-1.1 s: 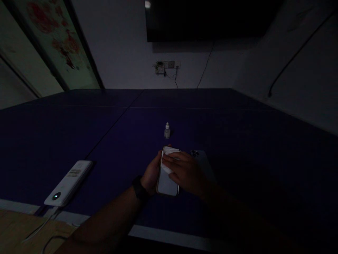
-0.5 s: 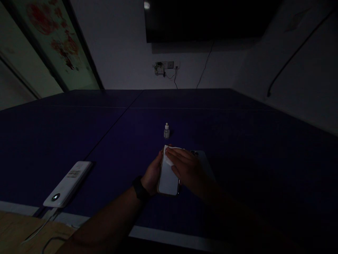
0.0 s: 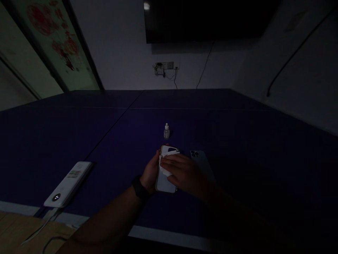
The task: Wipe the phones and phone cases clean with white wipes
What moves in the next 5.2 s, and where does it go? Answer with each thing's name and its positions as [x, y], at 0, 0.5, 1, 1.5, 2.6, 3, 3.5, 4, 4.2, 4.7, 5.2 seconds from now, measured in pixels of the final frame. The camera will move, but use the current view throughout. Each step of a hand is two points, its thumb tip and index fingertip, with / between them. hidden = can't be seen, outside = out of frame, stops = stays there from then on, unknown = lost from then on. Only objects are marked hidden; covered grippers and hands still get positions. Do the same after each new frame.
light phone case with gold rim: [167, 169] [167, 170] [167, 170] [166, 169] [166, 168] [167, 169] [166, 169] [166, 175] [165, 176] [166, 176] [164, 180]
white wipe: [167, 162] [170, 156] [167, 160] [167, 164] [166, 166] [168, 166] [177, 157] [176, 158] [171, 165] [171, 155] [170, 164]
left hand: [160, 151]/[171, 149] [161, 151]/[172, 150] [160, 150]/[170, 147] [160, 150]/[170, 148] [159, 149]/[171, 149] [158, 149]/[171, 151] [160, 150]/[176, 156] [162, 154]/[171, 148] [159, 152]/[168, 147] [163, 152]/[175, 154] [158, 150]/[173, 158]
right hand: [168, 170]/[158, 163] [170, 168]/[159, 160] [169, 170]/[158, 163] [168, 174]/[157, 167] [168, 177]/[158, 170] [170, 177]/[158, 172] [181, 160]/[170, 157] [175, 158]/[168, 155] [170, 163]/[163, 161] [175, 165]/[162, 159] [171, 173]/[159, 165]

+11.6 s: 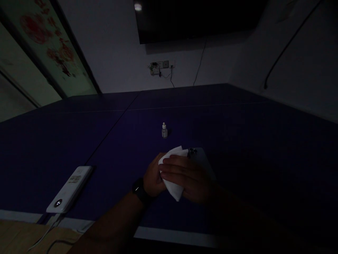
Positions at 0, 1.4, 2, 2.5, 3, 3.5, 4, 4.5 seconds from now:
light phone case with gold rim: hidden [170, 163] [171, 169] [171, 170] [171, 170] [169, 172] [170, 172] [171, 168]
white wipe: [173, 171] hidden [171, 157] [172, 160] [174, 153] [176, 154] [175, 154] [174, 151]

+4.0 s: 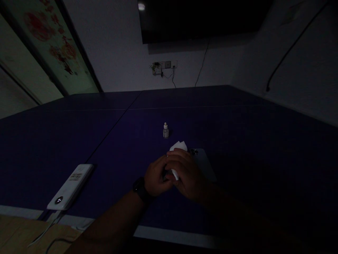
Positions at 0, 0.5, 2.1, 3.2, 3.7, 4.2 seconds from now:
light phone case with gold rim: [171, 172] [172, 168] [163, 171] [163, 164] [164, 166] [165, 169]
white wipe: [177, 155] [176, 152] [166, 152] [158, 162] [168, 146] [169, 144]
left hand: [177, 180]/[177, 166] [178, 179]/[175, 160] [163, 153]/[179, 166] [167, 172]/[159, 156] unknown
right hand: [168, 174]/[163, 169] [167, 179]/[170, 157] [169, 166]/[158, 153] [157, 185]/[149, 171] [159, 189]/[160, 148] [159, 190]/[161, 147]

